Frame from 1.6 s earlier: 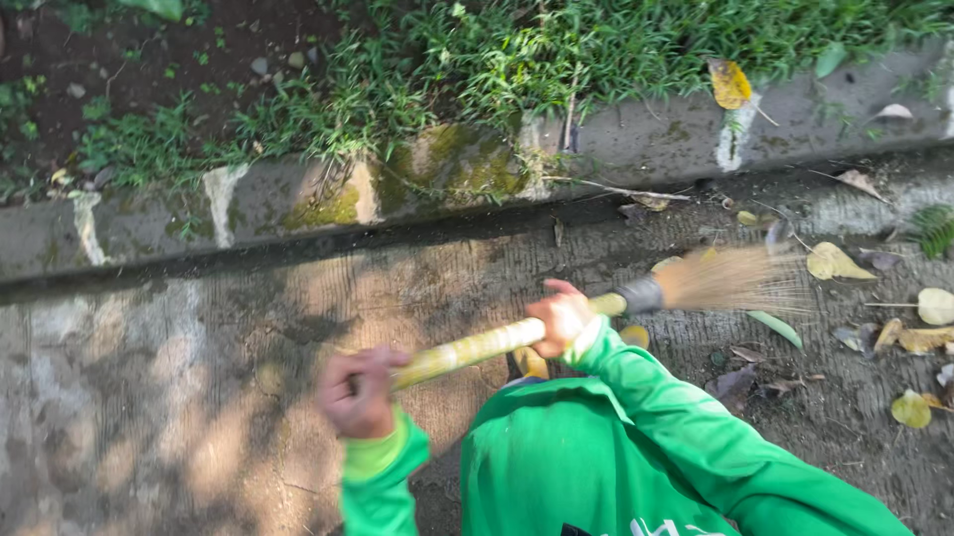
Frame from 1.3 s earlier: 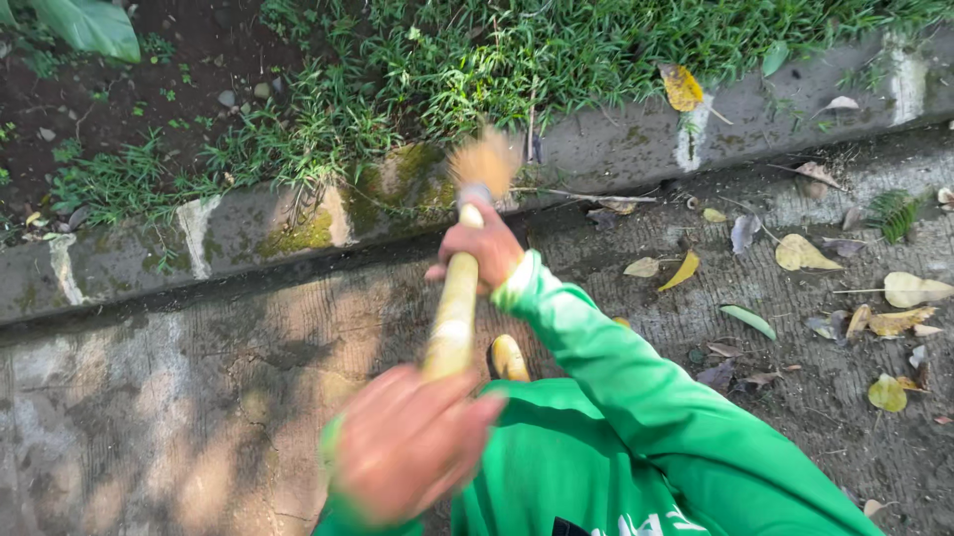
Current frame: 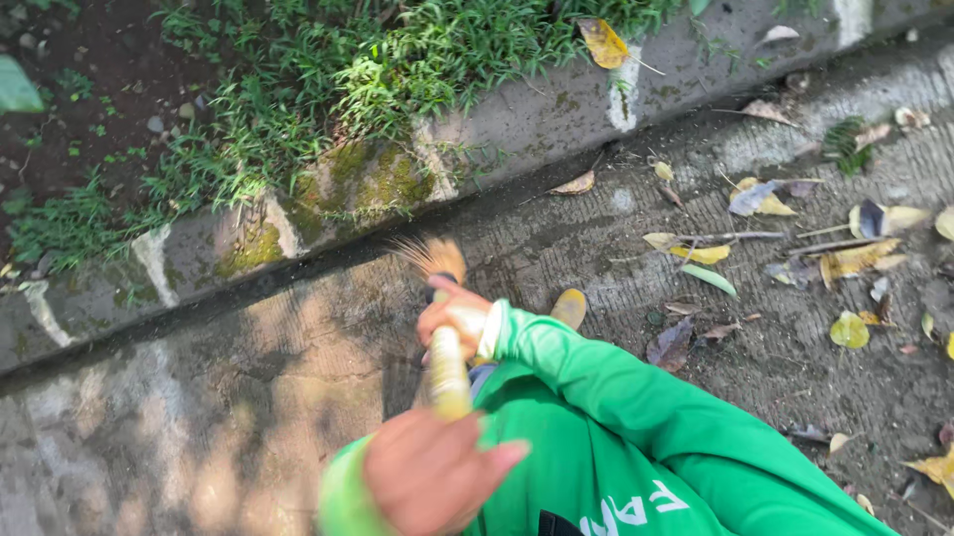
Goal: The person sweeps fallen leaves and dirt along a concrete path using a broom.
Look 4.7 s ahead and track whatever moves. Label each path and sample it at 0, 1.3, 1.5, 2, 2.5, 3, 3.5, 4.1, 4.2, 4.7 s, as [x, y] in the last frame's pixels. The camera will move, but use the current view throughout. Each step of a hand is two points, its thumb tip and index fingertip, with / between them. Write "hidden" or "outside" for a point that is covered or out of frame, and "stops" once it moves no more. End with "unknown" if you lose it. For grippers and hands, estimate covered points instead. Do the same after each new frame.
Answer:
stick broom with bamboo handle: [444, 331] [638, 207] [619, 102] [709, 5] outside outside outside outside outside outside
yellow-brown spotted leaf: [602, 42] [602, 42] [602, 42] [846, 1] [839, 23] [833, 41] [833, 41] [833, 41] [833, 41] hidden
small oval green leaf: [698, 6] [698, 6] [698, 6] [698, 6] [698, 6] outside [949, 82] stops
left hand: [479, 472]/[458, 460] [514, 245]/[507, 238] [658, 254]/[636, 244] outside outside outside outside outside outside outside
right hand: [447, 360]/[441, 351] [593, 249]/[591, 227] [559, 157]/[576, 140] [652, 71]/[670, 49] outside outside outside outside outside outside

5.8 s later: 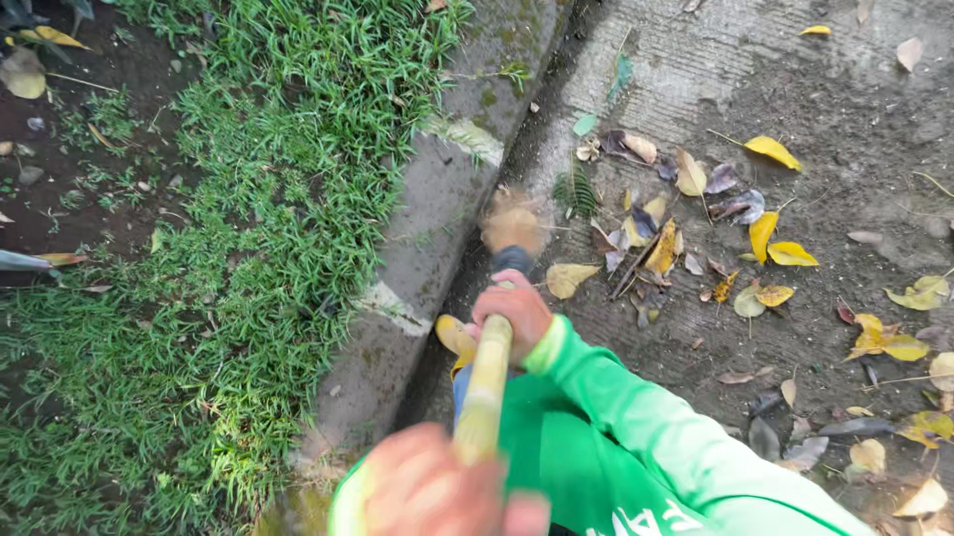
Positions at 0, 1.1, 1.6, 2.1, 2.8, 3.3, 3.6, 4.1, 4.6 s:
stick broom with bamboo handle: [498, 328] [528, 345] [580, 405] [619, 435] [589, 472] [598, 445] [773, 376] [713, 242] [677, 107]
small oval green leaf: [586, 125] [586, 125] [586, 125] [586, 125] [586, 125] [586, 125] [586, 125] [586, 125] outside
left hand: [493, 466]/[475, 461] [530, 518]/[511, 509] [407, 488]/[413, 472] [491, 514]/[488, 513] outside outside [615, 401]/[614, 395] [752, 282]/[746, 275] [743, 120]/[741, 96]
right hand: [472, 336]/[487, 328] [503, 350]/[514, 343] [556, 421]/[551, 410] [583, 433]/[579, 421] [585, 468]/[568, 454] [564, 423]/[567, 409] [698, 377]/[692, 369] [663, 260]/[656, 248] [612, 168]/[620, 154]

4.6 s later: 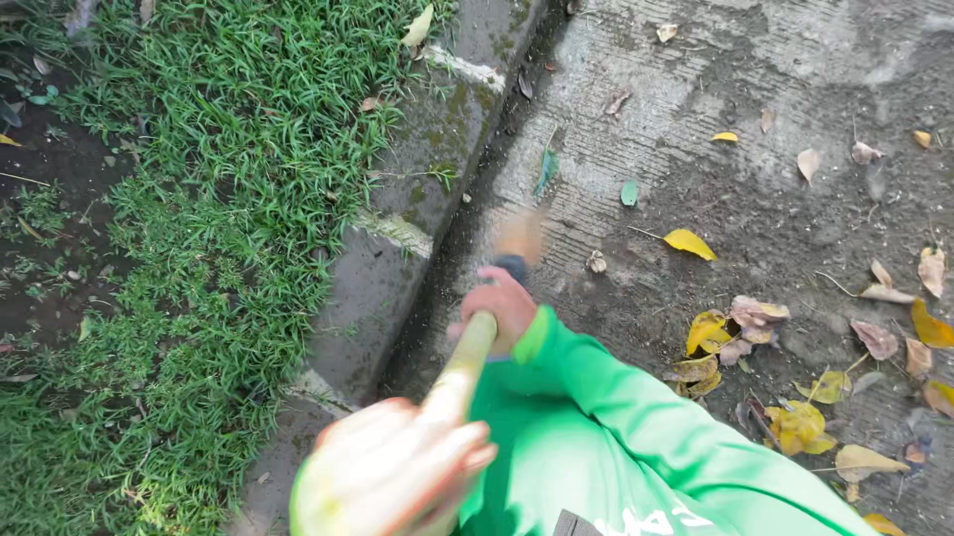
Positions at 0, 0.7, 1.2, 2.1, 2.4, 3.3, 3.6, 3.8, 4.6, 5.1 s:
stick broom with bamboo handle: [483, 325] [513, 154] [620, 125] [681, 30] [711, 15] outside outside outside outside outside
small oval green leaf: [629, 192] [724, 17] outside hidden hidden hidden hidden hidden hidden hidden
left hand: [454, 438]/[442, 427] [502, 183]/[491, 170] [488, 63]/[493, 67] outside outside outside outside outside outside outside
right hand: [465, 334]/[473, 320] [489, 201]/[502, 189] [584, 188]/[581, 173] [628, 101]/[631, 85] [646, 89]/[650, 68] outside outside outside outside outside

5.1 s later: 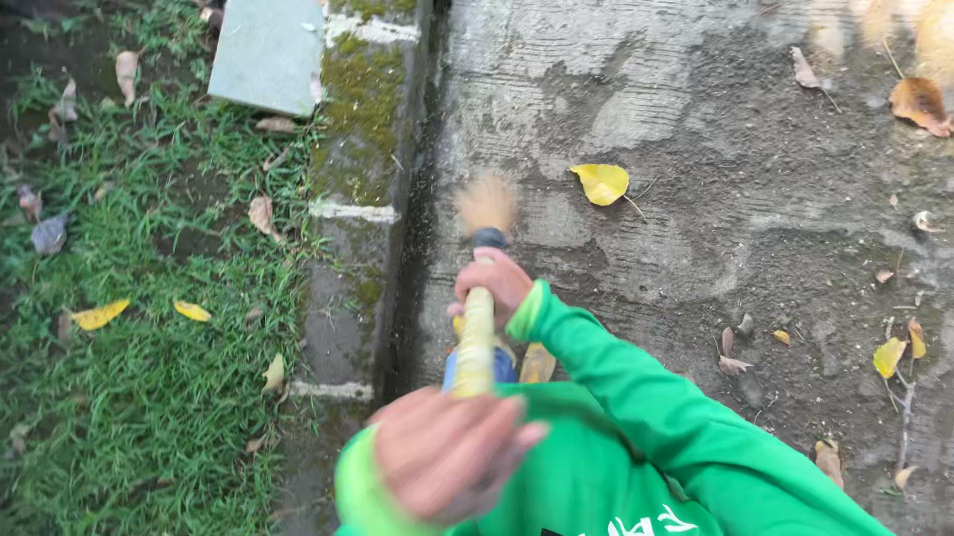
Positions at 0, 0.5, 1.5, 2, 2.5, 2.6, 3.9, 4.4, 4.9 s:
stick broom with bamboo handle: [480, 298] [581, 217] outside outside outside outside outside outside outside
left hand: [518, 422]/[501, 404] [388, 168]/[394, 169] outside outside outside outside outside outside outside
right hand: [468, 318]/[476, 302] [538, 253]/[537, 241] [450, 33]/[460, 14] outside outside outside outside outside outside

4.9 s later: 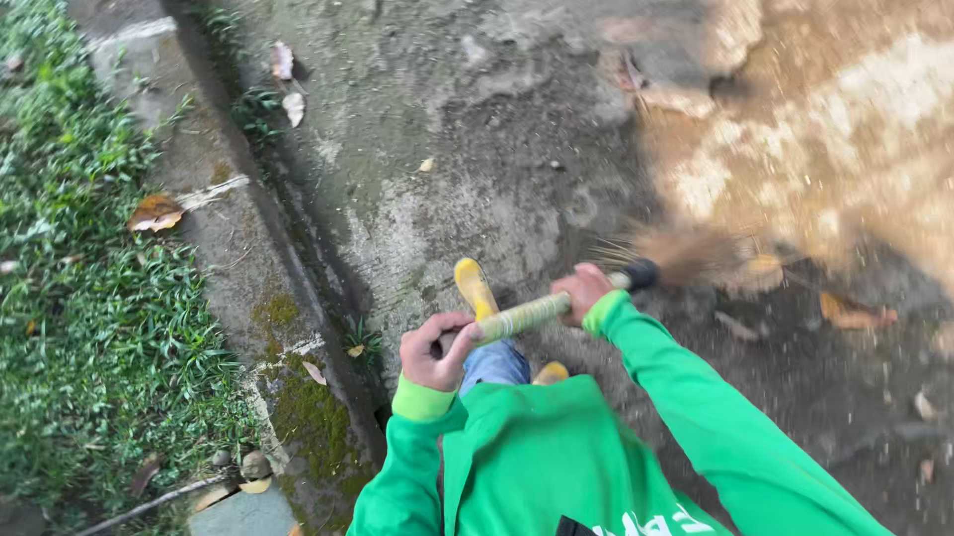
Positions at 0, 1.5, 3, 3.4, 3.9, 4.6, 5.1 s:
stick broom with bamboo handle: [581, 295] [130, 162] outside outside outside outside outside
orange-brown dry leaf: [155, 214] [155, 214] outside outside outside outside outside
left hand: [475, 333]/[470, 322] [189, 208]/[158, 189] outside outside outside outside outside
right hand: [559, 324]/[558, 312] [176, 225]/[177, 201] [150, 47]/[157, 30] outside outside outside outside

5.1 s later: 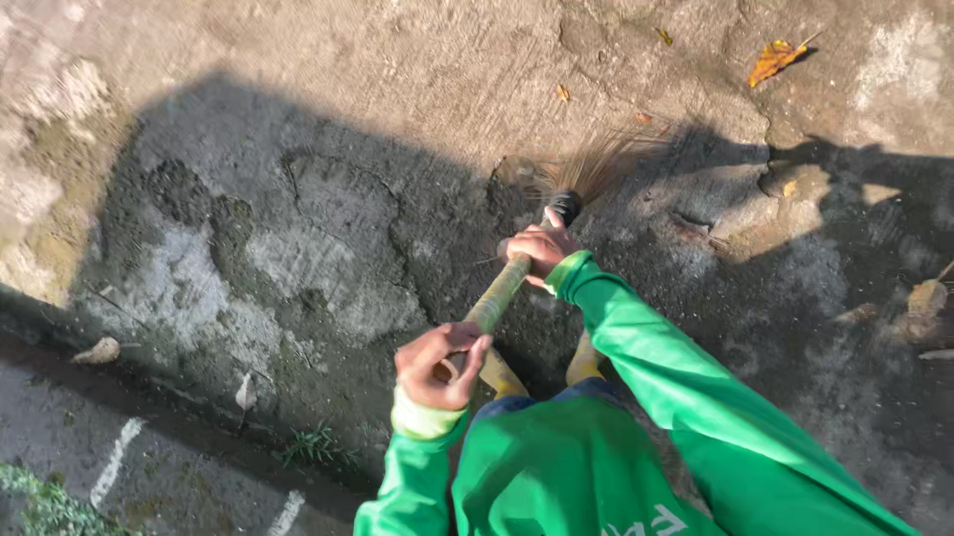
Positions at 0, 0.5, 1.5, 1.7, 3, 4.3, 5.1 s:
stick broom with bamboo handle: [526, 256] [566, 312] [771, 274] [846, 208] [733, 63] outside outside
orange-brown dry leaf: [775, 61] [775, 61] [775, 61] [775, 61] outside hidden hidden
left hand: [492, 341]/[475, 345] [611, 393]/[590, 401] [776, 261]/[792, 250] outside/[938, 243] [700, 91]/[683, 77] outside outside
right hand: [514, 276]/[512, 266] [529, 348]/[529, 331] [694, 291]/[696, 285] [731, 231]/[746, 231] [691, 139]/[688, 128] outside outside

